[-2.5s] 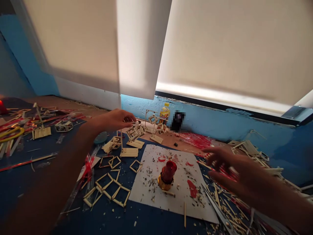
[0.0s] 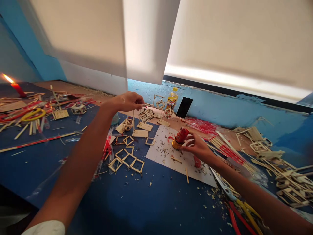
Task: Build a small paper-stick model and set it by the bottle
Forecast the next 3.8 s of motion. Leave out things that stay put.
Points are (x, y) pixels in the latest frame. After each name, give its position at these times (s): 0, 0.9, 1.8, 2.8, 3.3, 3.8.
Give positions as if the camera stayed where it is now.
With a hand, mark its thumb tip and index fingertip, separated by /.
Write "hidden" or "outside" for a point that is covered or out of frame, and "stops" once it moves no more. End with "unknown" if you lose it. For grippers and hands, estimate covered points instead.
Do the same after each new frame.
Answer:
red candle in gold holder: (180, 138) (184, 144) stops
right hand: (181, 146)/(184, 136) (144, 109)/(149, 106) (141, 104)/(144, 101) unknown

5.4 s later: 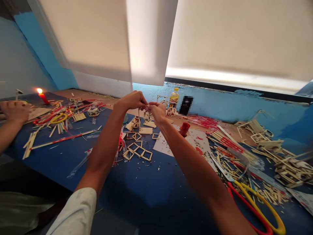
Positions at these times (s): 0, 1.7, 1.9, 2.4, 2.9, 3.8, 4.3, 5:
left hand: (144, 107)/(147, 110) (152, 110)/(150, 109) (152, 109)/(150, 108) (150, 115)/(149, 109) (145, 139)/(150, 131) (143, 141)/(146, 135) stops

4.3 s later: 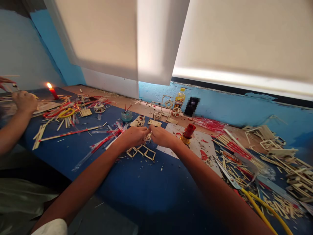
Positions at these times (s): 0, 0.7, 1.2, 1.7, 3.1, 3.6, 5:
small stick model with hanging cube: (157, 114) (157, 114) (157, 114) (157, 114) (152, 112) (153, 113) (148, 114)
left hand: (146, 140)/(149, 134) (148, 140)/(149, 135) (149, 139)/(149, 135) (147, 139)/(151, 131) (153, 113)/(155, 109) (152, 113)/(155, 109) (153, 102)/(153, 102)
right hand: (148, 137)/(148, 132) (150, 140)/(150, 134) (148, 139)/(148, 132) (154, 134)/(156, 129) (147, 108)/(150, 107) (148, 112)/(151, 110) (143, 125)/(144, 119)

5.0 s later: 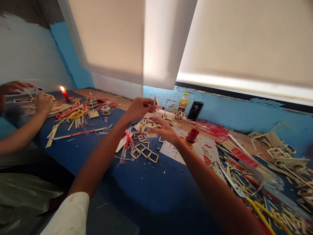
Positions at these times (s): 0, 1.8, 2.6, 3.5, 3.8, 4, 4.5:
small stick model with hanging cube: (153, 117) (162, 111) (160, 114) (161, 116) (162, 114) stops
left hand: (158, 106)/(158, 107) (154, 87)/(152, 85) (165, 106)/(166, 104) (165, 110)/(166, 108) (164, 111)/(166, 107) (159, 110)/(167, 107) (159, 110)/(167, 107)
right hand: (147, 128)/(149, 122) (190, 120)/(194, 117) (159, 116)/(163, 115) (160, 115)/(163, 112) (161, 114)/(164, 111) stops

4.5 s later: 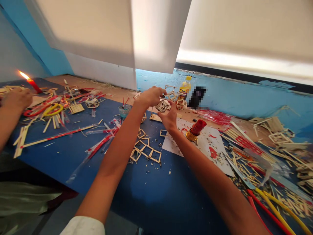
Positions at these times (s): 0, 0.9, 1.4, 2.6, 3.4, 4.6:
left hand: (158, 100)/(166, 96) (166, 142)/(165, 143) (189, 165)/(188, 165) outside outside outside
right hand: (160, 107)/(166, 100) outside/(272, 212) unknown

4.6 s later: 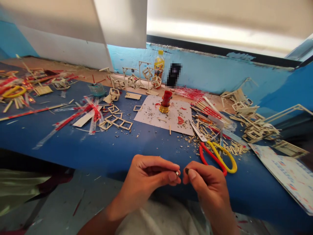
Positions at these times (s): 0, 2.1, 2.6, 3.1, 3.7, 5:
small silver disc: (177, 173) (144, 129) stops
chopsticks in red plastic wrapper: hidden hidden hidden (204, 109) (203, 109) (210, 91)
right hand: (188, 169)/(187, 188) (211, 155)/(206, 147) (217, 147)/(217, 139) (201, 119)/(203, 118) (202, 114)/(203, 114) (208, 89)/(208, 84)

